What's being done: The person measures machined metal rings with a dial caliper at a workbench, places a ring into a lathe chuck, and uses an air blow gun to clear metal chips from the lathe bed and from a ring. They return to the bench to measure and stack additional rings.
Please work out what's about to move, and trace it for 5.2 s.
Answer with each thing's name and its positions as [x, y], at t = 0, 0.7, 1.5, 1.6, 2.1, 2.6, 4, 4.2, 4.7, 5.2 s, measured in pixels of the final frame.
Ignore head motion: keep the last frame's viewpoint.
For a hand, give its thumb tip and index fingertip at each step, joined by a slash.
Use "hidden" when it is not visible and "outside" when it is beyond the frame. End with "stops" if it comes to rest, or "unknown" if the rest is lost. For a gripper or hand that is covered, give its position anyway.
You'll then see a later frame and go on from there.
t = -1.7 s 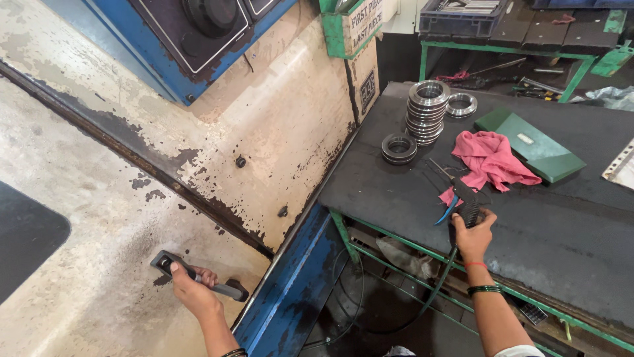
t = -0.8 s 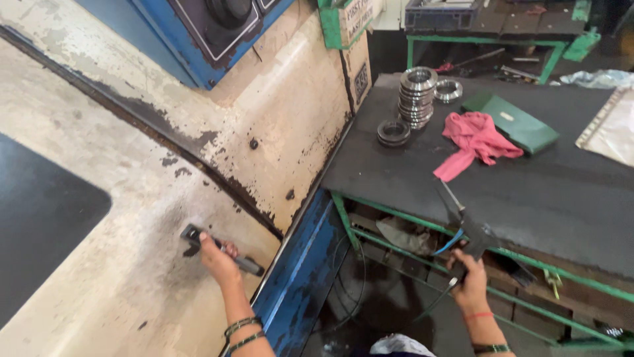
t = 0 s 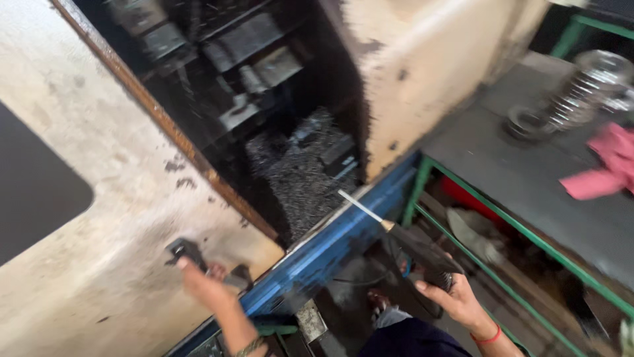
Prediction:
black air blow gun with blue trigger: [421, 253] [328, 178] [335, 191] [337, 199] [253, 162] [221, 146] [582, 222] [601, 214] [601, 214] hidden
cream sliding lathe door with window: [104, 203] outside stops
shiny machined metal ring: hidden [171, 124] [242, 164] [255, 185] [215, 323] [151, 353] hidden hidden hidden outside
dull metal ring blank: [527, 121] [527, 121] [527, 121] [527, 121] [527, 121] [527, 121] [527, 121] [527, 121] [523, 116] [460, 174]
left hand: [179, 263]/[204, 264] [177, 229]/[163, 227] [239, 160]/[231, 164] [243, 184]/[242, 192] [166, 303]/[176, 318] [94, 329]/outside unknown
right hand: [416, 283]/[414, 263] [330, 188]/[324, 170] [338, 200]/[341, 194] [336, 207]/[340, 196] [257, 172]/[258, 155] [228, 162]/[233, 148] [578, 216]/[584, 221] [599, 202]/[622, 211] [499, 116]/[548, 111] [447, 143]/[439, 149]

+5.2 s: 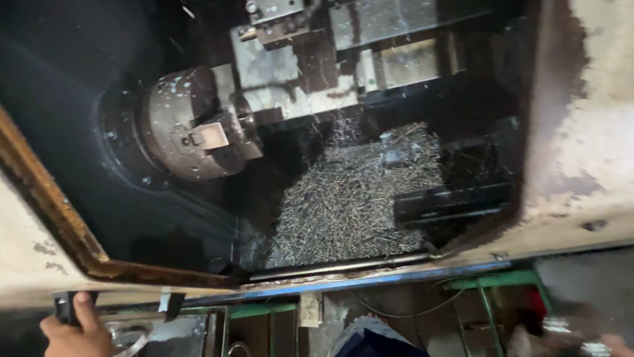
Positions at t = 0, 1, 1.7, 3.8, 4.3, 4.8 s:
shiny machined metal ring: [129, 339] [146, 341] [148, 341] [341, 329] [354, 318] [387, 331]
dull metal ring blank: [575, 335] [251, 113] [263, 119] hidden hidden hidden
left hand: [87, 298]/[71, 319] [108, 325]/[95, 345] [108, 317]/[95, 333] [386, 304]/[365, 299] [334, 310]/[347, 297] [358, 327]/[380, 315]
right hand: [586, 291]/[567, 278] [253, 128]/[253, 94] [258, 105]/[260, 94] outside outside outside

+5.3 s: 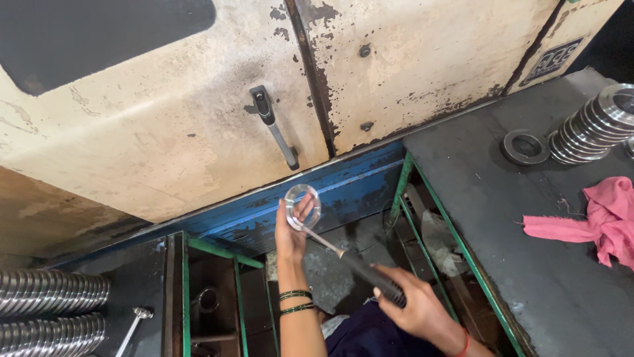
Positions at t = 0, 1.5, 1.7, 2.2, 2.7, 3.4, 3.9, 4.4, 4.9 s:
black air blow gun with blue trigger: [371, 276] [489, 227] [536, 212] hidden hidden hidden hidden hidden hidden
shiny machined metal ring: [301, 207] [260, 257] [237, 296] outside outside outside outside outside outside
left hand: [280, 202]/[299, 194] [248, 236]/[258, 229] [226, 275]/[233, 268] outside outside outside outside outside outside
right hand: [377, 292]/[377, 264] [483, 234]/[482, 233] [524, 211]/[531, 209] [337, 215]/[342, 200] [161, 347]/[150, 339] outside outside outside outside

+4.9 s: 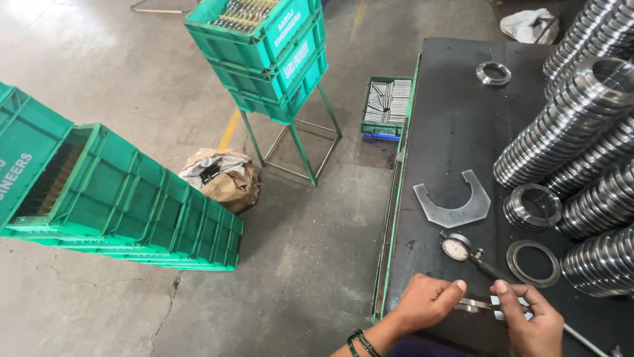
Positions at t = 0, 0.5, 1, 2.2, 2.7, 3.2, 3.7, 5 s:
shiny machined metal ring: [470, 304] [477, 310] [444, 280] [459, 297] [438, 284] [449, 305] [455, 305] [449, 307]
small H-shaped metal gauge: [507, 307] [511, 319] [486, 319] [508, 307] [504, 293] [486, 306] [483, 317] [530, 346]
left hand: [462, 286]/[447, 305] [451, 278]/[440, 307] [415, 258]/[423, 285] [430, 266]/[426, 298] [414, 261]/[415, 290] [443, 288]/[437, 306] [452, 295]/[441, 308] [443, 290]/[430, 306]
right hand: [503, 287]/[499, 291] [518, 296]/[507, 300] [501, 301]/[480, 285] [532, 287]/[506, 294] [515, 293]/[501, 276] [477, 302]/[485, 288] [470, 306]/[472, 298] [511, 321]/[511, 320]

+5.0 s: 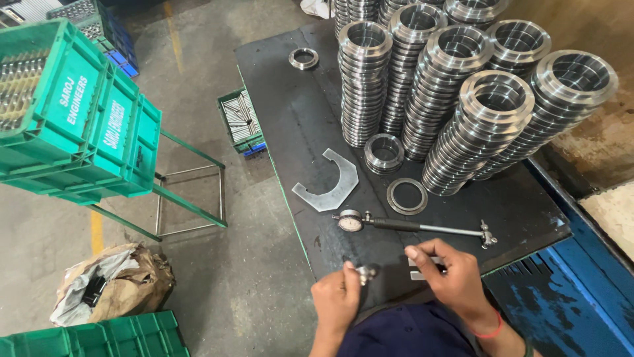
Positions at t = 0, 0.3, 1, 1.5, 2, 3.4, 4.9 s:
shiny machined metal ring: [365, 274] [372, 284] [346, 274] [378, 288] [371, 297] [329, 269] [337, 255]
small H-shaped metal gauge: [422, 268] [401, 275] [433, 255] [409, 277] [410, 292] [365, 263] [370, 257]
left hand: [352, 264]/[352, 283] [354, 269]/[353, 289] [326, 264]/[334, 290] [344, 272]/[352, 303] [336, 274]/[342, 306] [297, 261]/[313, 285] [338, 251]/[339, 243]
right hand: [405, 255]/[406, 253] [386, 259]/[389, 262] [419, 239]/[414, 244] [405, 255]/[400, 267] [403, 265]/[400, 277] [362, 275]/[358, 258] [451, 240]/[453, 229]

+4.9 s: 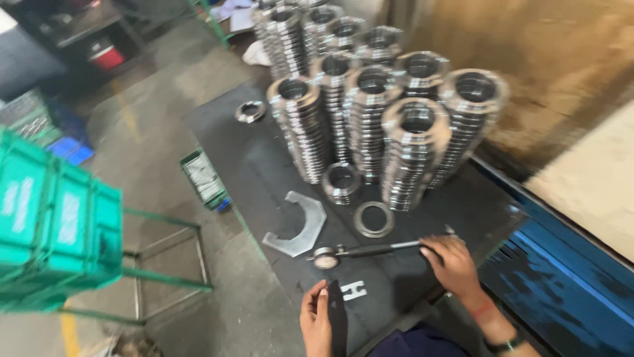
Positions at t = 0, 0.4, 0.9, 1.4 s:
shiny machined metal ring: [323, 295] [381, 288] [464, 349] outside
left hand: [323, 291]/[323, 282] [385, 286]/[388, 278] [473, 356]/[474, 347] outside
right hand: [424, 252]/[424, 241] outside/[557, 353] outside outside

